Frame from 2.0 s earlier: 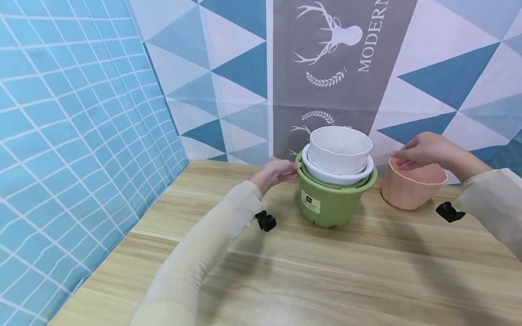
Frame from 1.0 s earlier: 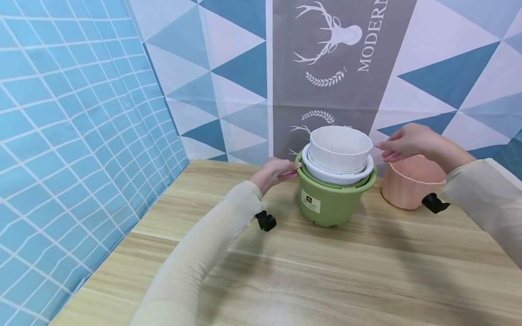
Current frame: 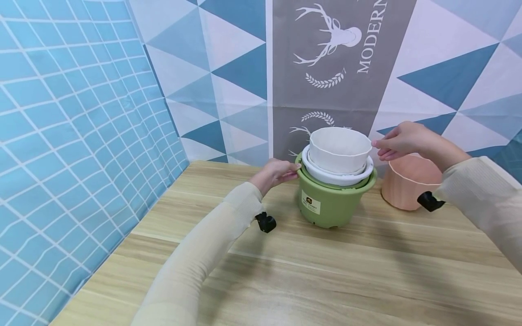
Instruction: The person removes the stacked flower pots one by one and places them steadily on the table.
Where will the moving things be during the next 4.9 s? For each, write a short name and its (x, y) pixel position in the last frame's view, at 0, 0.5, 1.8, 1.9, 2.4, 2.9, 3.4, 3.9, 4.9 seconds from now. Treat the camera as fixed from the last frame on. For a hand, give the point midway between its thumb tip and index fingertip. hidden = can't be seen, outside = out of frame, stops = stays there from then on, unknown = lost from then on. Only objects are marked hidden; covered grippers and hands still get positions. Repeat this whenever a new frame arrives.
right hand: (373, 146) (368, 145) (359, 144) (359, 144) (362, 142) stops

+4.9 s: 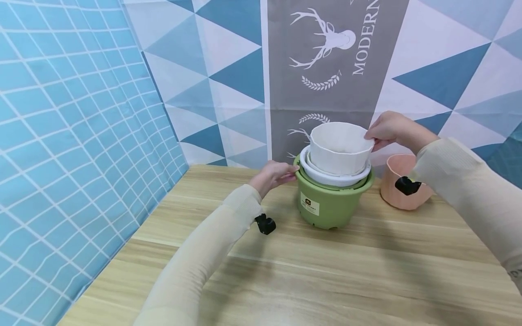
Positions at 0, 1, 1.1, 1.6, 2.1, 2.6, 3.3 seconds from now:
white ribbed flower pot: (341, 149) (347, 143) (348, 142) (349, 142) (353, 139) (355, 137) (364, 132)
right hand: (363, 138) (372, 131) (372, 130) (375, 128) (379, 125) (382, 123) (395, 118)

